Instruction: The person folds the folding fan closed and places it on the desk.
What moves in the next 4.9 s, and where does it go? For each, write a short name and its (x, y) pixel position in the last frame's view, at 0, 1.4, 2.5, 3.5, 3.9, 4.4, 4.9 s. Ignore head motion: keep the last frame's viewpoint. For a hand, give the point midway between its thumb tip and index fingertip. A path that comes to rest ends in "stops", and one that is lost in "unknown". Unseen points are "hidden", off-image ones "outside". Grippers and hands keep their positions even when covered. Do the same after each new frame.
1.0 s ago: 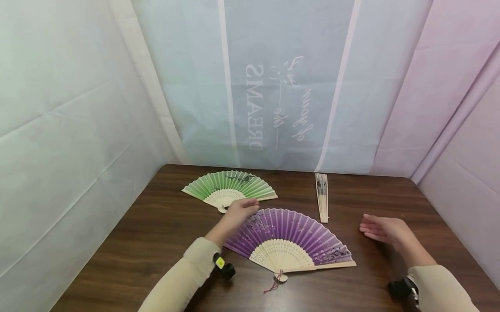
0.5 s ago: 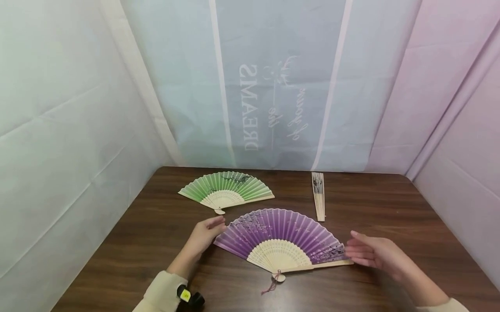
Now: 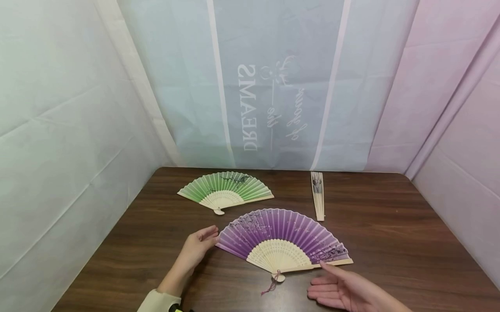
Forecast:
purple folding fan: (283, 237) (283, 237) (278, 216) (275, 200) stops
left hand: (220, 236) (215, 238) (231, 234) (239, 212) (239, 209) (239, 206) (243, 204)
right hand: (322, 279) (302, 269) (297, 248) (295, 227) (292, 225) stops

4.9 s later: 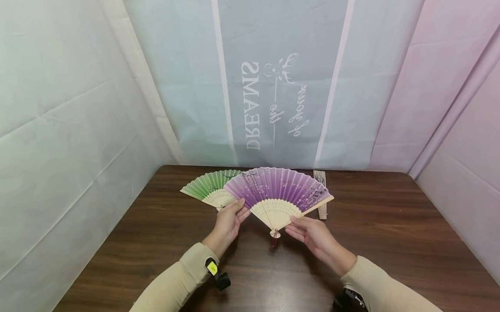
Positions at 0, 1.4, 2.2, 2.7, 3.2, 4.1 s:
purple folding fan: (277, 197) (276, 201) (276, 203) (277, 205) (275, 207) (275, 211)
left hand: (247, 201) (253, 201) (257, 202) (258, 203) (258, 204) (263, 207)
right hand: (294, 220) (290, 222) (290, 226) (289, 227) (286, 229) (284, 233)

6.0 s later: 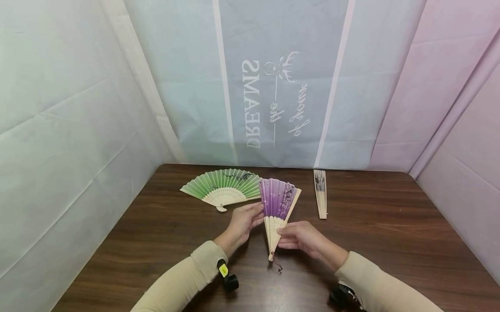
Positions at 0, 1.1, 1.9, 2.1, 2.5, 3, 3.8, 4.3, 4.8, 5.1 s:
purple folding fan: (277, 213) (276, 218) (279, 215) (279, 215) (279, 215) (278, 215) (277, 216) (276, 216) (283, 207) (285, 200)
left hand: (268, 207) (272, 212) (277, 218) (277, 218) (278, 219) (279, 220) (280, 220) (280, 219) (281, 223) (281, 224)
right hand: (279, 235) (277, 239) (277, 235) (277, 235) (277, 235) (277, 235) (276, 236) (278, 232) (284, 221) (287, 215)

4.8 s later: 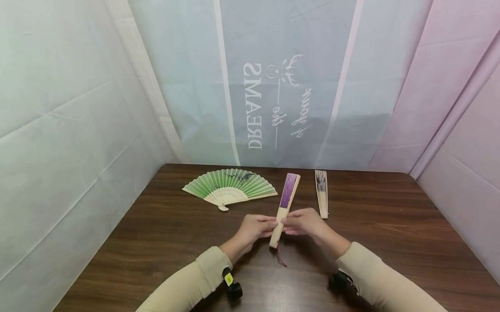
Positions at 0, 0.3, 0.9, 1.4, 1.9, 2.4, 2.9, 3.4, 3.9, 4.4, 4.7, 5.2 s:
purple folding fan: (284, 208) (286, 202) (286, 193) stops
left hand: (282, 223) (282, 224) (286, 210) (288, 206) (290, 207) (290, 208) (290, 209) (280, 202) (243, 181) (207, 176) (195, 179) (184, 184)
right hand: (285, 222) (288, 216) (291, 203) (292, 205) (293, 206) (294, 207) (294, 207) (291, 202) (269, 203) (254, 204) (247, 207) (242, 205)

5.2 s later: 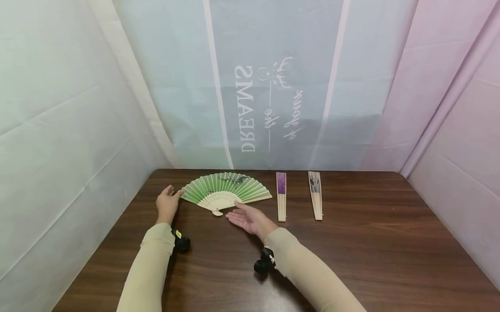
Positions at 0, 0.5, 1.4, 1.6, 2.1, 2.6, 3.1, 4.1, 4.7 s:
green folding fan: (223, 191) (223, 191) (225, 193) (224, 193) (223, 192) (221, 190) (225, 196) (260, 205) (269, 207)
left hand: (177, 189) (177, 190) (175, 194) (171, 198) (165, 203) (182, 208) (191, 216) (229, 220) (239, 220)
right hand: (237, 209) (234, 206) (232, 207) (233, 208) (233, 209) (234, 209) (240, 216) (277, 231) (284, 233)

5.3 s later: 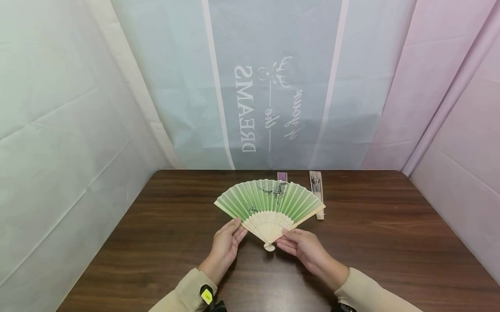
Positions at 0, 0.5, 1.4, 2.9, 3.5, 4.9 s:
green folding fan: (269, 209) (270, 211) (271, 213) (270, 215) (271, 217) (270, 220)
left hand: (243, 221) (246, 220) (249, 220) (252, 221) (253, 222) (256, 224)
right hand: (285, 234) (286, 236) (286, 239) (283, 240) (282, 242) (283, 245)

